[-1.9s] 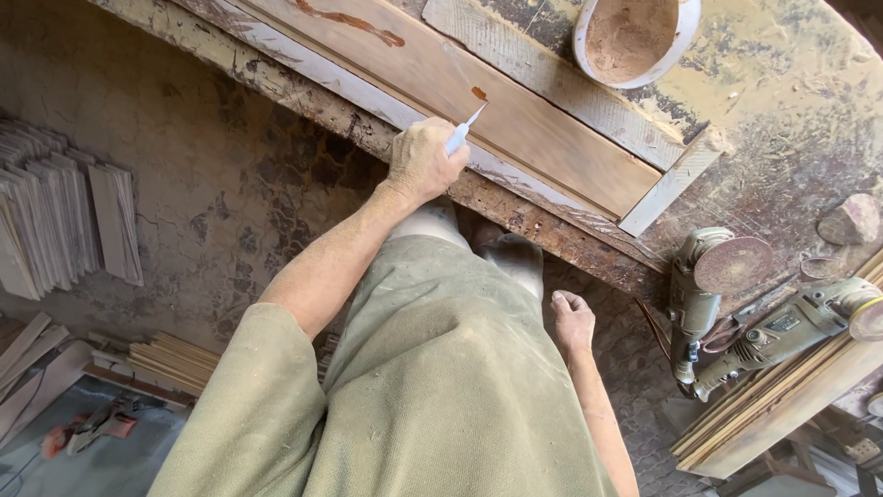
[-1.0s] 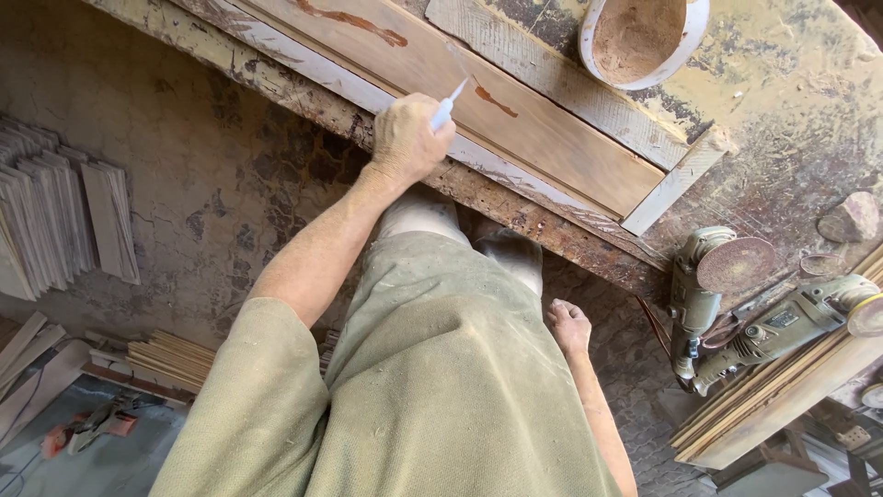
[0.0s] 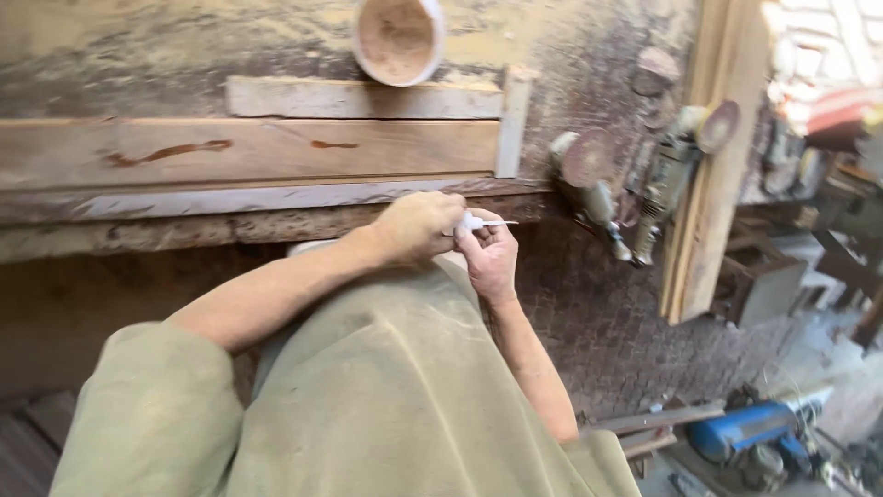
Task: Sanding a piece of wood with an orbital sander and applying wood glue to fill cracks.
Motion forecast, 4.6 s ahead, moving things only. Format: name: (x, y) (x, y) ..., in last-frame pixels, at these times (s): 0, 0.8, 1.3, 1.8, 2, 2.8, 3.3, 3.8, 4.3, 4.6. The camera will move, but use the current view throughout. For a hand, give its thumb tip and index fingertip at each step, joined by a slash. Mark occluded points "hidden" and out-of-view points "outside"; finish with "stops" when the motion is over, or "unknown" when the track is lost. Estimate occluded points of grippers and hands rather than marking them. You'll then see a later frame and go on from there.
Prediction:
small white glue bottle: (472, 222) outside stops
white tub of sawdust: (399, 37) (500, 36) outside stops
disc sander with yellow cord: (590, 193) (590, 193) (582, 164) (613, 310) (624, 308) (609, 152) (690, 13) stops
disc sander with red cord: (669, 175) (669, 175) (669, 175) (706, 165) (699, 143) (350, 270) (325, 349) (213, 195) (5, 16) (45, 29)
left hand: (459, 243)/(455, 219) outside (543, 6)/(541, 13) (761, 138)/(709, 108) (736, 150)/(717, 124) (391, 306)/(360, 240) (327, 379)/(315, 335) (247, 284)/(230, 260) (176, 260)/(180, 260) (88, 158)/(117, 161)
right hand: (462, 229)/(475, 210) (593, 120)/(621, 106) (557, 180)/(574, 159) (578, 303)/(587, 307) (590, 303)/(597, 305) (582, 160)/(625, 156) (374, 299)/(351, 289) (168, 228)/(152, 201) outside outside/(7, 11)

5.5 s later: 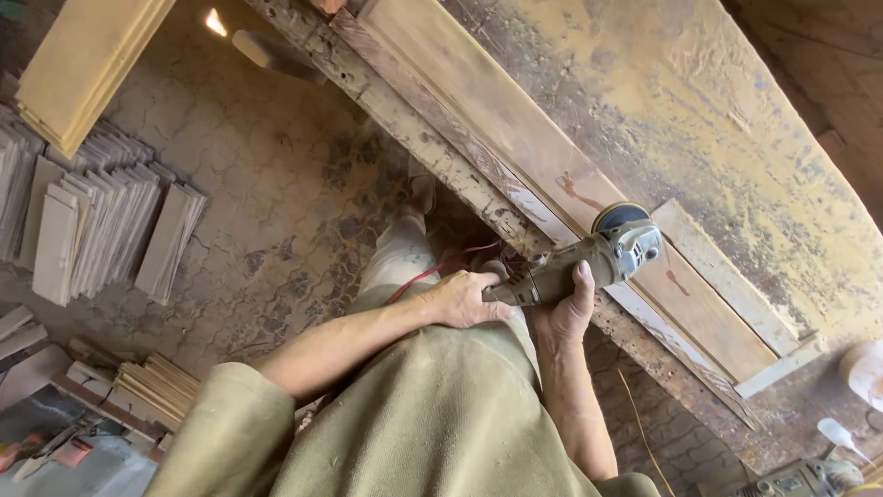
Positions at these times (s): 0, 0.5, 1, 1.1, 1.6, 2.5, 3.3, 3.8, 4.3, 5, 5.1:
disc sander with red cord: (568, 268) (402, 91) (378, 94) (356, 65) (410, 150) (457, 201) (366, 141) (630, 347) (476, 208) (381, 119) (335, 81)
left hand: (511, 316)/(494, 299) (354, 176)/(356, 193) (318, 143)/(323, 172) (308, 141)/(312, 167) (330, 194)/(325, 214) (383, 235)/(374, 254) (325, 216)/(322, 249) (575, 363)/(544, 354) (424, 251)/(401, 263) (308, 180)/(303, 209) (287, 164)/(284, 194)
right hand: (581, 259)/(570, 256) (362, 94)/(380, 92) (335, 78)/(355, 84) (306, 60)/(328, 64) (374, 148)/(387, 148) (435, 198)/(447, 185) (327, 149)/(356, 131) (628, 338)/(616, 334) (452, 220)/(462, 208) (333, 119)/(354, 106) (284, 81)/(307, 67)

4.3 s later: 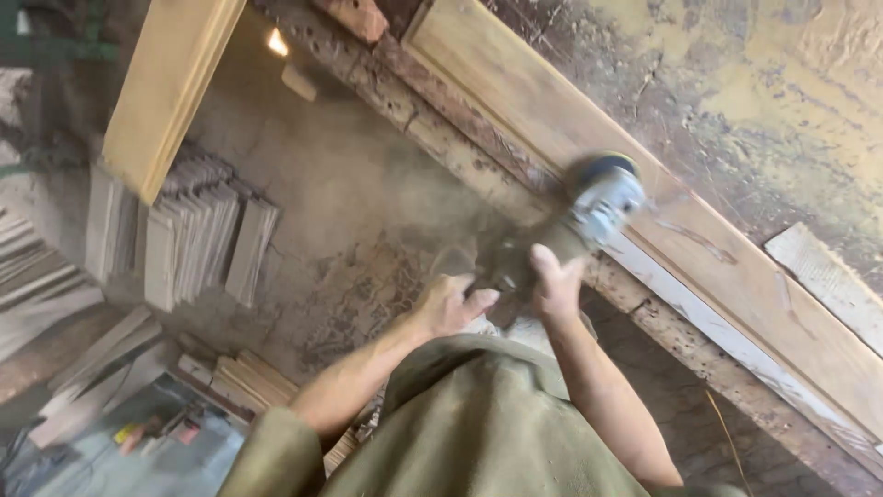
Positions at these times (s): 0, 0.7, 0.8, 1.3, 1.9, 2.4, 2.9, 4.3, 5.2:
disc sander with red cord: (559, 237) (458, 149) (412, 112) (486, 194) (686, 347) (555, 229) (620, 280) (721, 377) (570, 236)
left hand: (503, 287)/(477, 295) (386, 215)/(380, 238) (366, 198)/(362, 225) (437, 265)/(422, 288) (605, 373)/(574, 347) (500, 298)/(477, 309) (549, 316)/(518, 313) (651, 406)/(616, 390) (525, 302)/(502, 323)
right hand: (531, 249)/(541, 234) (411, 154)/(431, 136) (364, 119)/(385, 102) (456, 207)/(480, 187) (674, 339)/(671, 335) (531, 247)/(554, 226) (600, 276)/(611, 266) (710, 378)/(714, 363) (550, 250)/(569, 228)

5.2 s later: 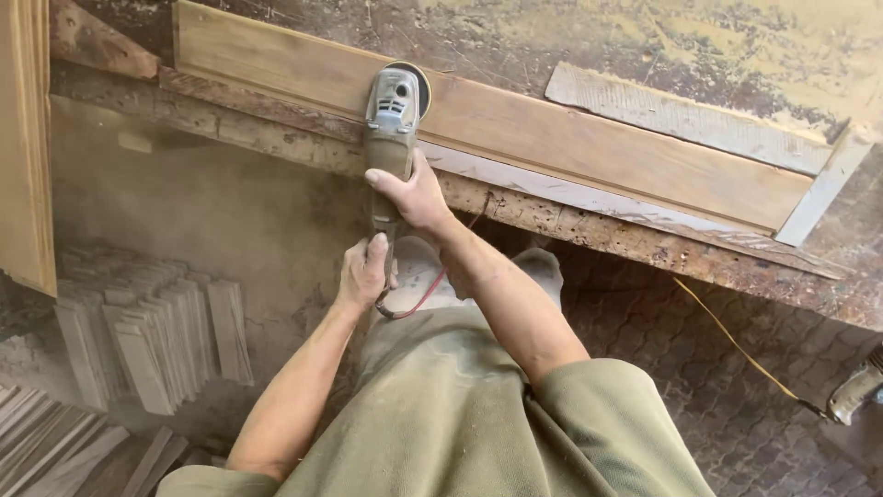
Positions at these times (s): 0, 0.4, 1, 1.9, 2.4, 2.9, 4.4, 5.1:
disc sander with red cord: (388, 159) (542, 203) (386, 170) (578, 225) (501, 215) (641, 250) (716, 272) (618, 405)
left hand: (389, 235)/(397, 269) (494, 268)/(475, 281) (380, 247)/(388, 282) (535, 286)/(510, 287) (488, 293)/(472, 303) (591, 301)/(560, 299) (667, 334)/(622, 326) (579, 456)/(578, 429)
right hand: (368, 177)/(387, 154) (512, 206)/(520, 199) (359, 185)/(385, 171) (555, 224)/(560, 223) (481, 235)/(495, 215) (636, 247)/(632, 238) (715, 267)/(699, 258) (590, 479)/(628, 404)

